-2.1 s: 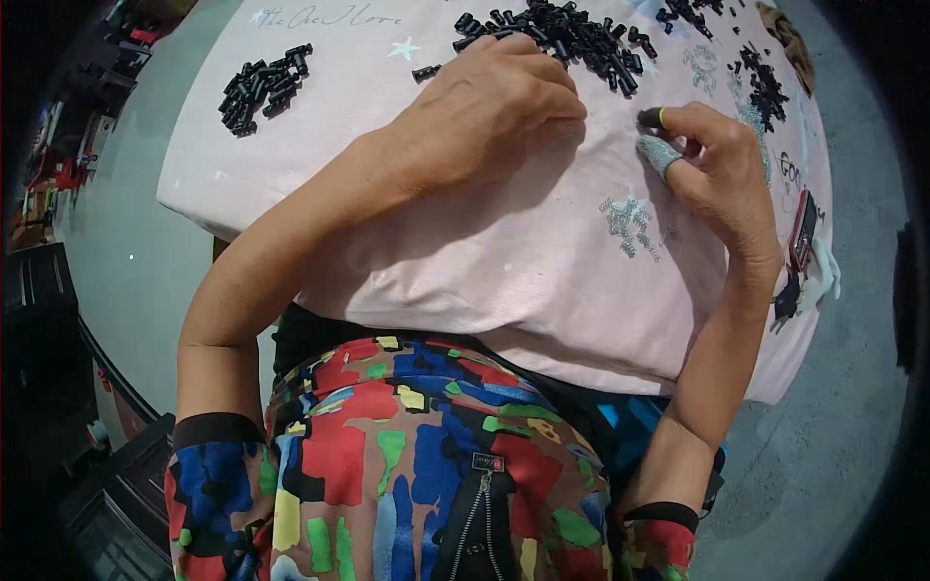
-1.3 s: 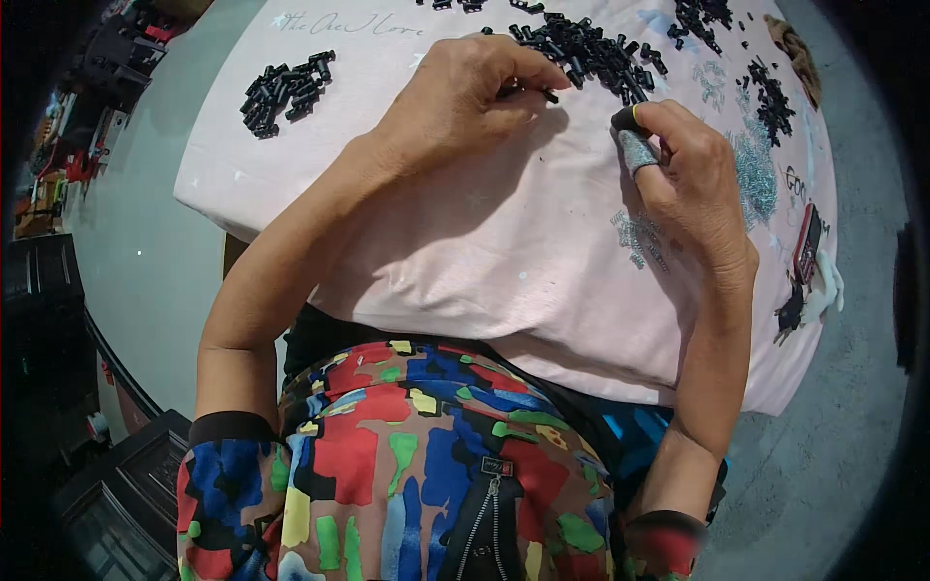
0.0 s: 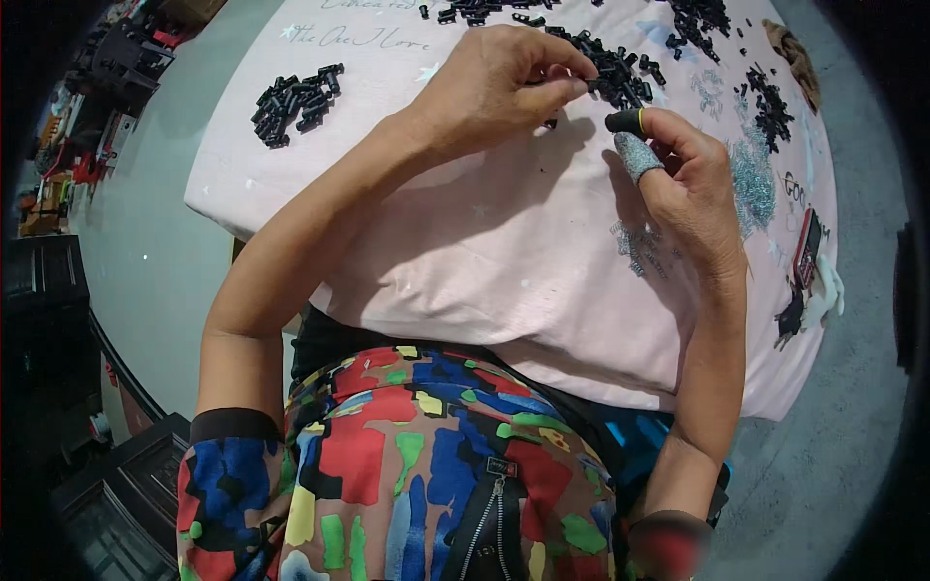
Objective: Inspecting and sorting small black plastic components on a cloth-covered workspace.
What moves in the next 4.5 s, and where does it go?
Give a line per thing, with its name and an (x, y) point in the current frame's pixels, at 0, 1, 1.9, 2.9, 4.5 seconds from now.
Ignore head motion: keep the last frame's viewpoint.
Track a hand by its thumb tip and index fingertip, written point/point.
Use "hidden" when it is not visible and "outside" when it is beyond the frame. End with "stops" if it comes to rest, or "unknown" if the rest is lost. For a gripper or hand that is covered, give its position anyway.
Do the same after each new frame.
small black plastic tube: (589, 84) (596, 140) (581, 118) (529, 133) (544, 151)
left hand: (579, 90)/(586, 78) (584, 127)/(591, 121) (562, 116)/(580, 121) (516, 143)/(531, 140) (529, 156)/(544, 146)
right hand: (631, 150)/(622, 127) (618, 146)/(604, 116) (617, 139)/(610, 114) (574, 148)/(561, 112) (583, 163)/(568, 132)

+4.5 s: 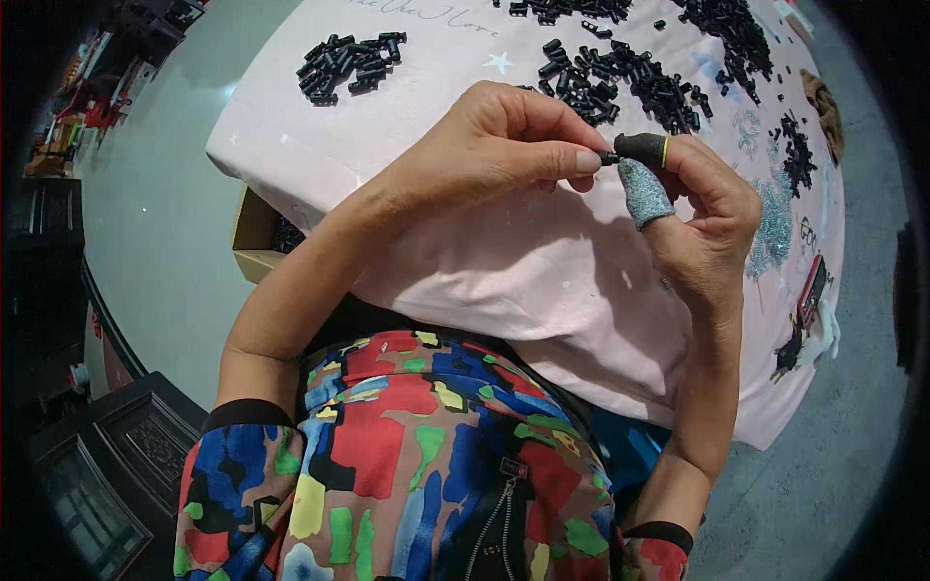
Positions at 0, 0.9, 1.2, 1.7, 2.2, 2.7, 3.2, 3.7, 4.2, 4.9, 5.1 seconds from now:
small black plastic tube: (606, 158) (601, 164) (615, 152) (611, 146) (612, 146) (613, 148) (616, 150) (617, 155) (618, 161) (578, 127) (421, 51)
left hand: (595, 161)/(606, 154) (591, 173)/(597, 162) (603, 156)/(610, 151) (595, 146)/(603, 146) (598, 141)/(606, 145) (594, 146)/(607, 144) (594, 140)/(608, 146) (596, 146)/(607, 152) (600, 155)/(607, 170) (564, 140)/(566, 146) (418, 60)/(418, 54)
right hand: (638, 178)/(632, 146) (632, 182)/(620, 158) (638, 165)/(628, 137) (639, 162)/(626, 128) (638, 158)/(626, 123) (637, 160)/(628, 128) (610, 173)/(627, 122) (616, 175)/(631, 134) (621, 182)/(631, 139) (608, 176)/(617, 137) (647, 154)/(648, 136)

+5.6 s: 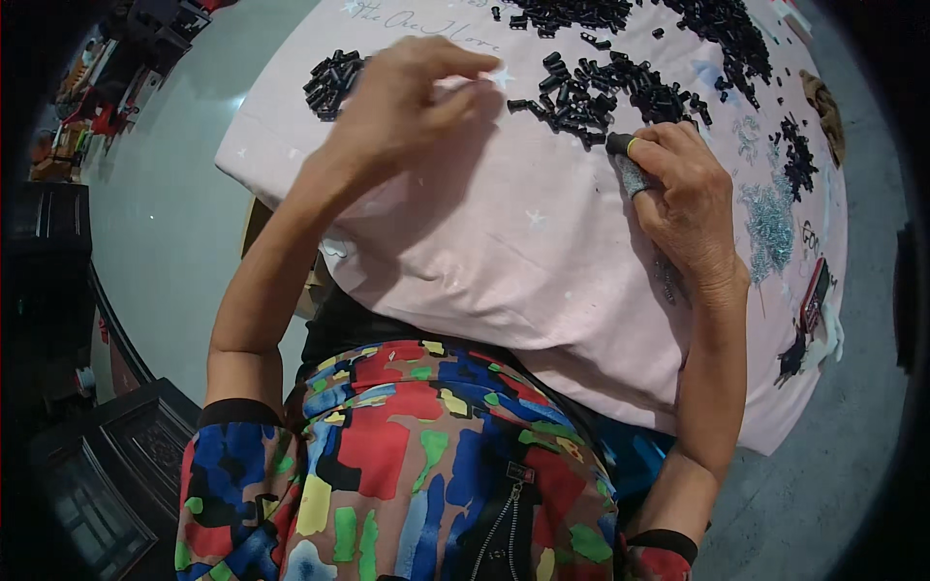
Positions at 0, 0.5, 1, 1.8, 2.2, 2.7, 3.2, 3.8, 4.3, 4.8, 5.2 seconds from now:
left hand: (479, 90)/(493, 68) (589, 159)/(610, 141) (596, 155)/(611, 139) (607, 155)/(608, 144) (602, 147)/(611, 136) (598, 156)/(601, 146) (600, 150)/(606, 140) (600, 155)/(608, 148) (589, 119)/(603, 102) (597, 121)/(618, 103) (621, 142)/(631, 126)
right hand: (649, 173)/(634, 154) (674, 188)/(672, 176) (726, 214)/(727, 208) (702, 250)/(705, 237) (693, 244)/(688, 224) (705, 230)/(702, 215) (713, 219)/(703, 201) (710, 233)/(701, 210) (674, 233)/(669, 211) (682, 202)/(678, 182) (680, 188)/(672, 162)

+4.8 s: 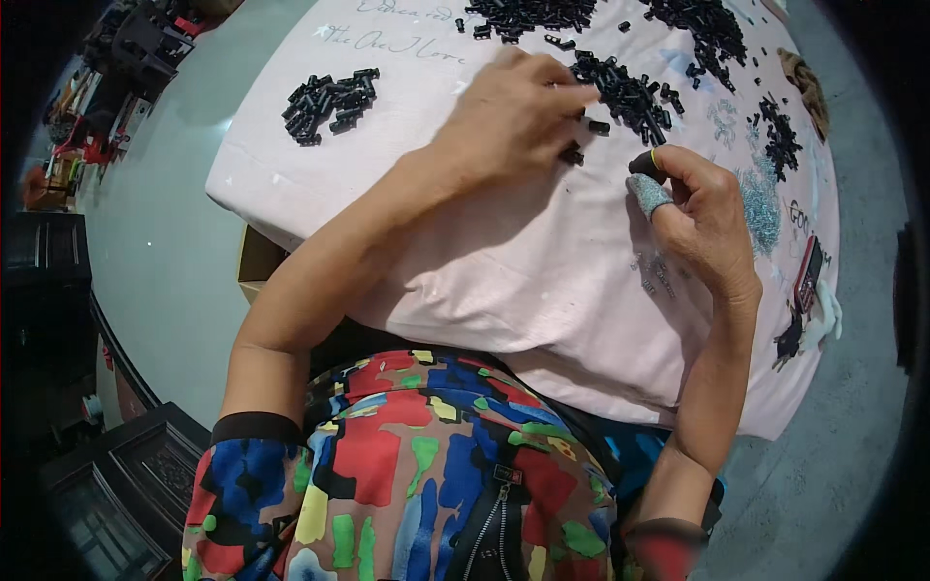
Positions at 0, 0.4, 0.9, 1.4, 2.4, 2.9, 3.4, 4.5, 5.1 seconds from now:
small black plastic tube: (599, 128) (604, 138) (576, 121) (579, 127) (589, 175) (545, 166) (469, 150) (486, 153) (549, 141)
left hand: (567, 121)/(587, 101) (593, 140)/(602, 123) (565, 131)/(583, 109) (559, 115)/(575, 108) (574, 168)/(586, 163) (531, 168)/(543, 165) (463, 154)/(472, 150) (472, 157)/(487, 151) (530, 150)/(547, 140)
right hand: (659, 194)/(654, 175) (656, 180)/(646, 155) (641, 166)/(632, 143) (628, 180)/(614, 146) (631, 195)/(612, 167) (629, 170)/(619, 142) (618, 121)/(612, 103) (614, 153)/(592, 133) (576, 158)/(565, 125)

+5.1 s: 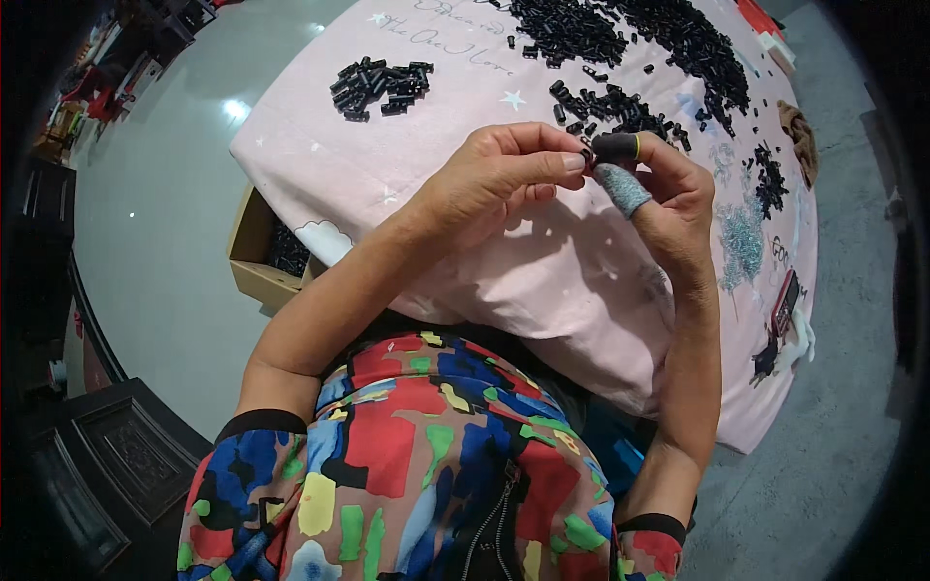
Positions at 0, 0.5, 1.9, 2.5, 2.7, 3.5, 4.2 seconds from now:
small black plastic tube: (587, 157) (577, 160) (578, 176) (575, 183) (573, 190) (576, 181) (577, 170)
left hand: (571, 162)/(582, 156) (561, 161)/(575, 156) (567, 183)/(575, 172) (564, 194)/(570, 182) (563, 196)/(566, 188) (559, 181)/(569, 181) (553, 171)/(569, 168)
right hand: (604, 175)/(599, 146) (603, 181)/(594, 151) (609, 187)/(600, 154) (614, 199)/(595, 166) (610, 203)/(595, 174) (607, 196)/(590, 158) (590, 197)/(592, 146)

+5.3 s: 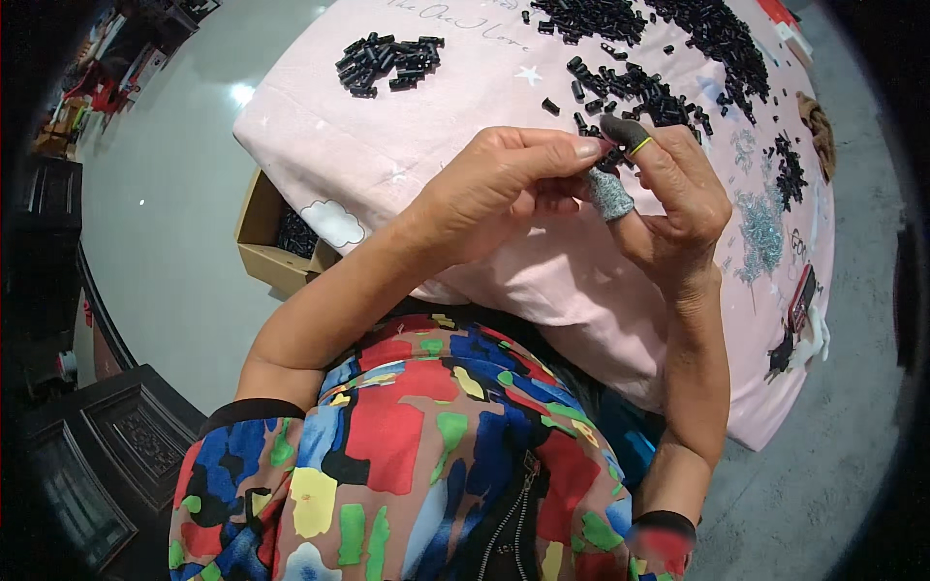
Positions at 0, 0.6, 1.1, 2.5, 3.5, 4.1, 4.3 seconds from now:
small black plastic tube: (607, 151) (600, 161) (528, 102) hidden hidden hidden hidden
left hand: (582, 145)/(606, 156) (586, 159)/(602, 173) (512, 115)/(517, 114) (583, 154)/(609, 136) (578, 138)/(597, 119) (559, 162)/(563, 139) (534, 222)/(540, 170)
right hand: (608, 176)/(617, 128) (608, 185)/(609, 137) (599, 179)/(603, 150) (666, 169)/(651, 146) (673, 161)/(665, 143) (658, 174)/(647, 158) (655, 172)/(643, 155)

